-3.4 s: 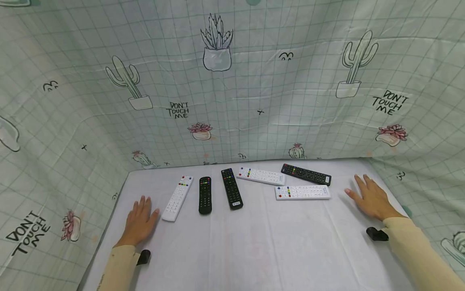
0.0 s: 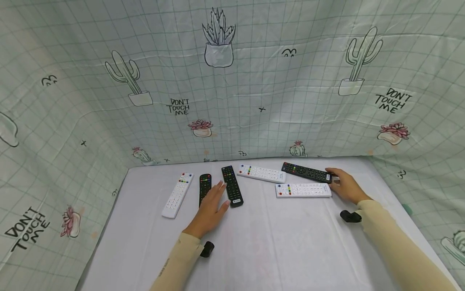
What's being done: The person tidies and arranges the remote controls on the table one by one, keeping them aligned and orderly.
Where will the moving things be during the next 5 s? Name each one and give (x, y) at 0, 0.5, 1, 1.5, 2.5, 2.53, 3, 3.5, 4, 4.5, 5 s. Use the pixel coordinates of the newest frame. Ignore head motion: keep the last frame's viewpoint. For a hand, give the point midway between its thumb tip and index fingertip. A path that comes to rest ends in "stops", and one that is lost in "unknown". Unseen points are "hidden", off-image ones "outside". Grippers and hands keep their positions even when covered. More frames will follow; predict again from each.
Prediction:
long black remote control: (307, 173) (307, 172) (312, 173) (319, 175) (335, 181) (336, 181) (346, 186) (355, 191) (361, 198) (362, 203) (361, 207)
left hand: (229, 191) (244, 188) (256, 186) (268, 183) (292, 183) (292, 183) (299, 185) (309, 189) (320, 199) (331, 204) (333, 205)
right hand: (328, 175) (327, 176) (332, 179) (338, 181) (355, 190) (356, 190) (366, 196) (376, 201) (384, 206) (386, 209) (385, 210)

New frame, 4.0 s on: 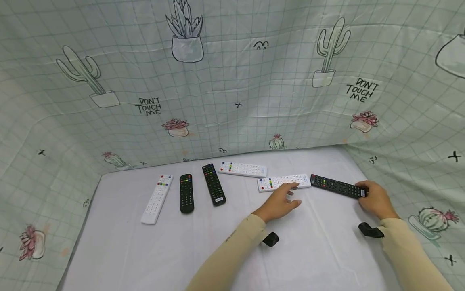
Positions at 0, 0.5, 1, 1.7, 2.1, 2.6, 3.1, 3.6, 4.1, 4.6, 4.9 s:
long black remote control: (338, 187) (340, 191) (339, 195) (338, 197) (331, 194) (308, 193) (284, 196) (262, 205) (246, 213) (233, 222) (228, 227)
left hand: (300, 191) (310, 195) (313, 195) (316, 196) (306, 191) (285, 194) (261, 198) (239, 208) (223, 217) (210, 224) (205, 225)
right hand: (359, 192) (361, 194) (360, 196) (359, 197) (351, 194) (329, 190) (306, 191) (285, 199) (270, 208) (258, 218) (252, 226)

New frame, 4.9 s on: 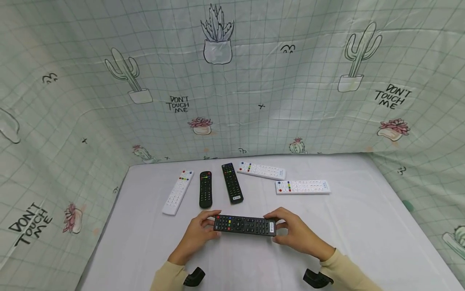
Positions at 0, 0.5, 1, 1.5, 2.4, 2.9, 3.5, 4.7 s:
long black remote control: (245, 226) (240, 234) (238, 241) (237, 245) (234, 245) (232, 246) (232, 251) (230, 252)
right hand: (269, 227) (261, 242) (259, 249) (253, 255) (245, 259) (243, 261) (241, 265) (239, 267)

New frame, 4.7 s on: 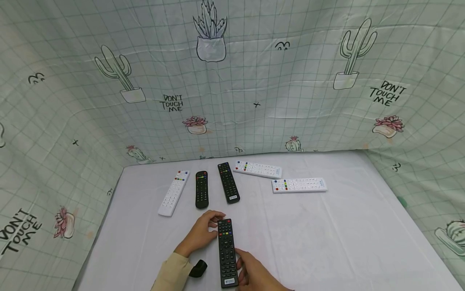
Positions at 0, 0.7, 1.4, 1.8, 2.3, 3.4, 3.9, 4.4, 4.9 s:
left hand: (223, 223) (230, 213) (248, 202) (257, 196) (266, 191) (274, 187) (276, 186) (278, 187) (279, 189)
right hand: (237, 267) (259, 246) (291, 214) (301, 203) (314, 190) (327, 182) (324, 182) (322, 184) (322, 189)

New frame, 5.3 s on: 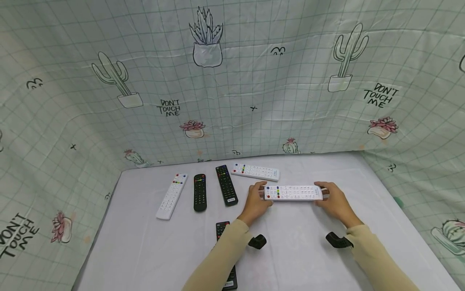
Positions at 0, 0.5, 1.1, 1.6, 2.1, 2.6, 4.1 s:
white remote control: (294, 193) (286, 197) (275, 208) (268, 216) (264, 225) (261, 234) (250, 248)
left hand: (271, 191) (261, 194) (250, 200) (244, 204) (242, 207) (243, 210) (245, 218)
right hand: (316, 193) (310, 199) (299, 214) (293, 224) (286, 235) (277, 248) (262, 264)

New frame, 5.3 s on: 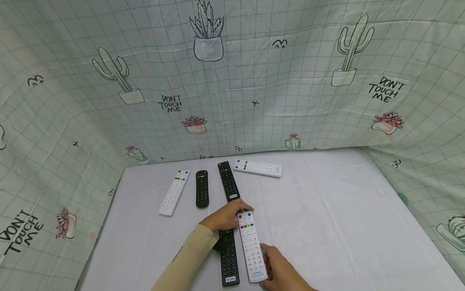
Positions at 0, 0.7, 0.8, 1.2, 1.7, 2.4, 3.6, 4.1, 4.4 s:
white remote control: (258, 168) (258, 168) (258, 168) (258, 168) (258, 168) (258, 168) (259, 170) (264, 173) (265, 177)
left hand: (248, 216) (248, 214) (248, 210) (244, 192) (240, 176) (241, 167) (243, 165) (247, 169) (247, 172)
right hand: (262, 262) (268, 250) (271, 243) (278, 221) (284, 192) (284, 177) (280, 172) (286, 177) (288, 181)

